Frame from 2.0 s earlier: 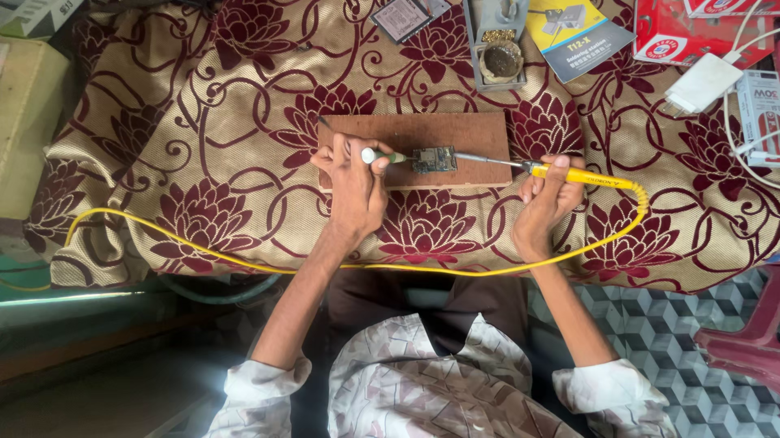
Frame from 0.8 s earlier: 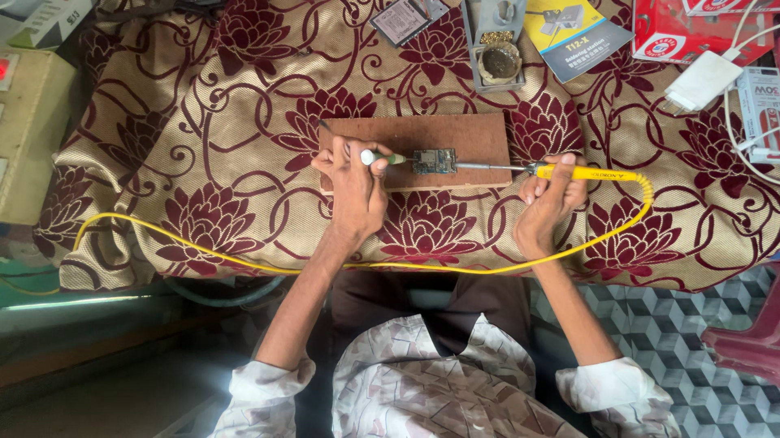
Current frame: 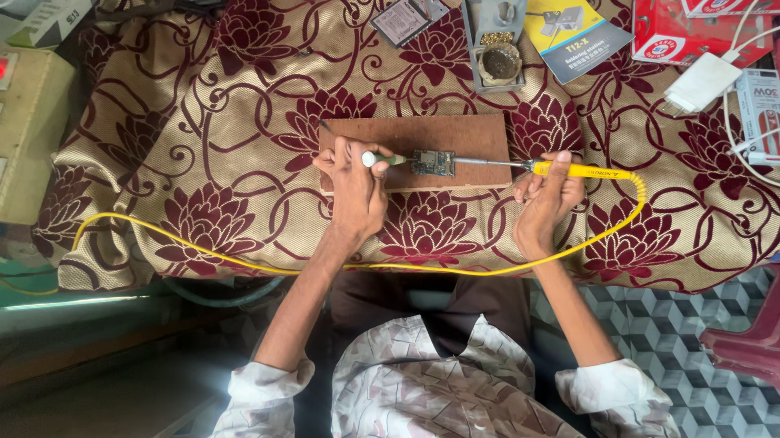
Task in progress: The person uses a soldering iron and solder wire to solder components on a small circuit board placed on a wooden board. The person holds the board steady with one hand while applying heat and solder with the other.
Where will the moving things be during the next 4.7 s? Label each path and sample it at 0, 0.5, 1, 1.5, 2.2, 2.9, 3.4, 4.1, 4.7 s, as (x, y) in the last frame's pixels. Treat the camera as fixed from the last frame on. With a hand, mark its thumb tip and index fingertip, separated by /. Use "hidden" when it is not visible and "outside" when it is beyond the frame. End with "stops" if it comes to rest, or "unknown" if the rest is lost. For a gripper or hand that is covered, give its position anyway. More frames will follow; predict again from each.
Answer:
green screwdriver with white cap: (388, 159) (388, 159) (387, 159) (385, 158) (383, 159) (385, 160) (396, 176) (394, 178) (397, 159)
left hand: (379, 161)/(383, 156) (383, 161)/(383, 156) (382, 160)/(384, 156) (379, 161)/(382, 155) (379, 161)/(380, 155) (379, 161)/(381, 156) (390, 177)/(394, 168) (389, 176)/(399, 171) (389, 167)/(392, 158)

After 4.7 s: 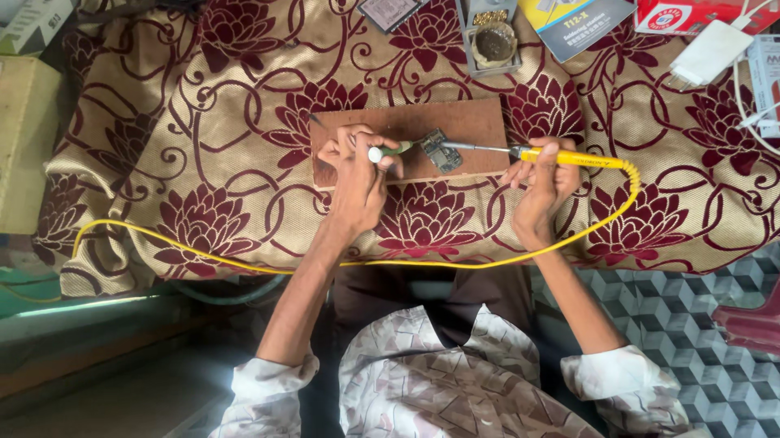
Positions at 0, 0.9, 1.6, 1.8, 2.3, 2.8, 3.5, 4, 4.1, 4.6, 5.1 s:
green screwdriver with white cap: (394, 150) (393, 163) (391, 162) (393, 164) (392, 170) (397, 170) (400, 169) (399, 166) (395, 166) (385, 164) (387, 158)
left hand: (385, 158)/(388, 149) (388, 168)/(390, 157) (381, 171)/(385, 156) (386, 168)/(389, 155) (388, 172)/(391, 163) (395, 176)/(394, 164) (397, 173)/(395, 165) (389, 176)/(394, 163) (383, 179)/(391, 161) (374, 163)/(384, 157) (377, 158)/(387, 150)
right hand: (552, 145)/(533, 148) (550, 142)/(530, 142) (546, 143)/(525, 145) (545, 141)/(524, 144) (561, 144)/(533, 142) (548, 141)/(526, 141) (547, 140)/(522, 139) (542, 138)/(520, 141) (545, 138)/(522, 143) (542, 141)/(521, 145) (532, 143)/(514, 153)

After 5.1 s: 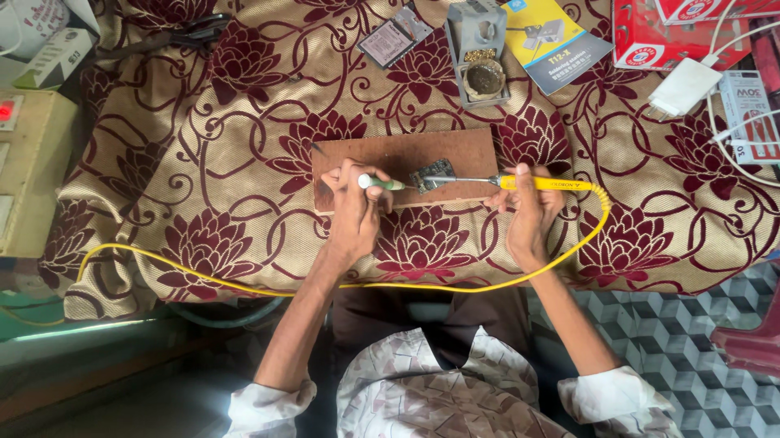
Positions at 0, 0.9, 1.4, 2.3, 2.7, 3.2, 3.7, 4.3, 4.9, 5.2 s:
green screwdriver with white cap: (385, 184) (371, 174) (379, 178) stops
left hand: (375, 184)/(385, 176) (357, 171)/(371, 167) (366, 181)/(378, 170) (372, 181)/(377, 177) (377, 187)/(381, 177) (376, 184)/(381, 178) (376, 188)/(380, 176) (377, 185)/(380, 176) stops

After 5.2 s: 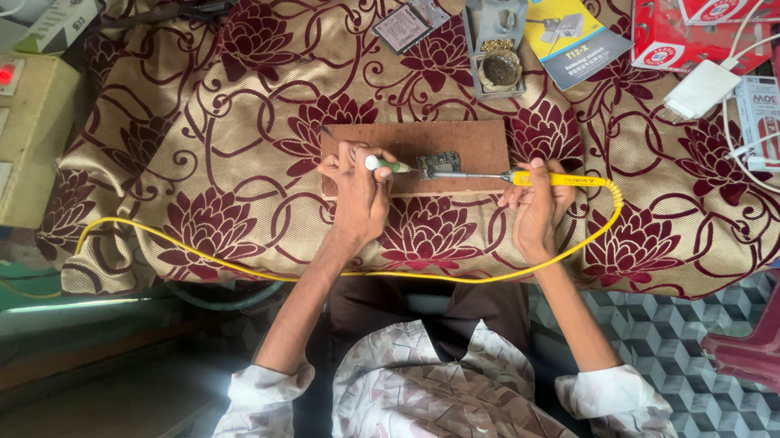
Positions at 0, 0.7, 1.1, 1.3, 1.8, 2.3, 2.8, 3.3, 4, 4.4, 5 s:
yellow soldering iron: (529, 179) (531, 179) (529, 175) (532, 175) (561, 180) (558, 179) (558, 180) (558, 180) (557, 176) (589, 112) (542, 115)
right hand: (538, 163)/(526, 173) (540, 162)/(530, 173) (536, 161)/(524, 172) (543, 159)/(530, 169) (584, 163)/(569, 170) (574, 161)/(559, 168) (578, 162)/(562, 169) (574, 162)/(561, 168) (574, 162)/(554, 167) (587, 106)/(594, 95) (536, 119)/(542, 103)

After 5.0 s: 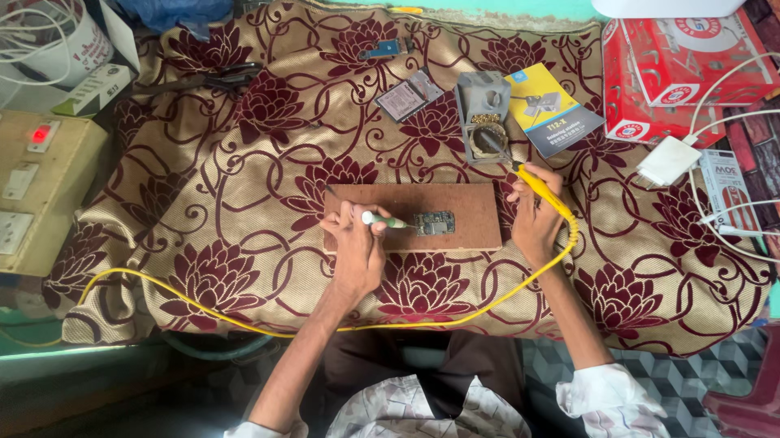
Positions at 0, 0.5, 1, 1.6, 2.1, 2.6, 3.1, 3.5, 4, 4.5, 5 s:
yellow soldering iron: (528, 178) (526, 175) (537, 180) (541, 238) (540, 242) (547, 247) (547, 242) (537, 243) (523, 260) (521, 263) (516, 258)
right hand: (523, 181)/(527, 167) (520, 177)/(523, 165) (531, 183)/(539, 170) (552, 230)/(539, 232) (550, 233)/(539, 238) (559, 235)/(546, 243) (563, 235)/(546, 238) (547, 236)/(537, 236) (526, 255)/(527, 255) (523, 262)/(523, 255) (515, 256)/(513, 248)

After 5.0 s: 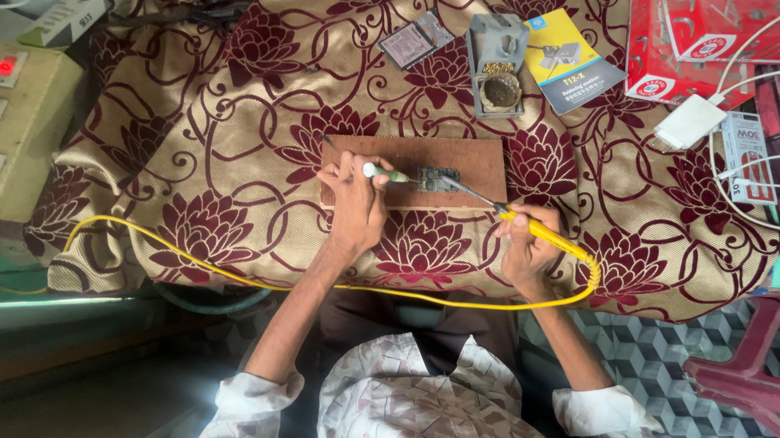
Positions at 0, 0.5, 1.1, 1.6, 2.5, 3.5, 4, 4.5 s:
yellow soldering iron: (519, 220) (516, 220) (510, 223) (507, 230) (518, 158) (556, 196) (549, 195) (549, 192)
right hand: (518, 218)/(517, 210) (514, 218)/(514, 210) (507, 220)/(509, 210) (503, 222)/(506, 212) (512, 143)/(517, 173) (579, 186)/(556, 191) (565, 183)/(544, 190) (565, 181)/(543, 185)

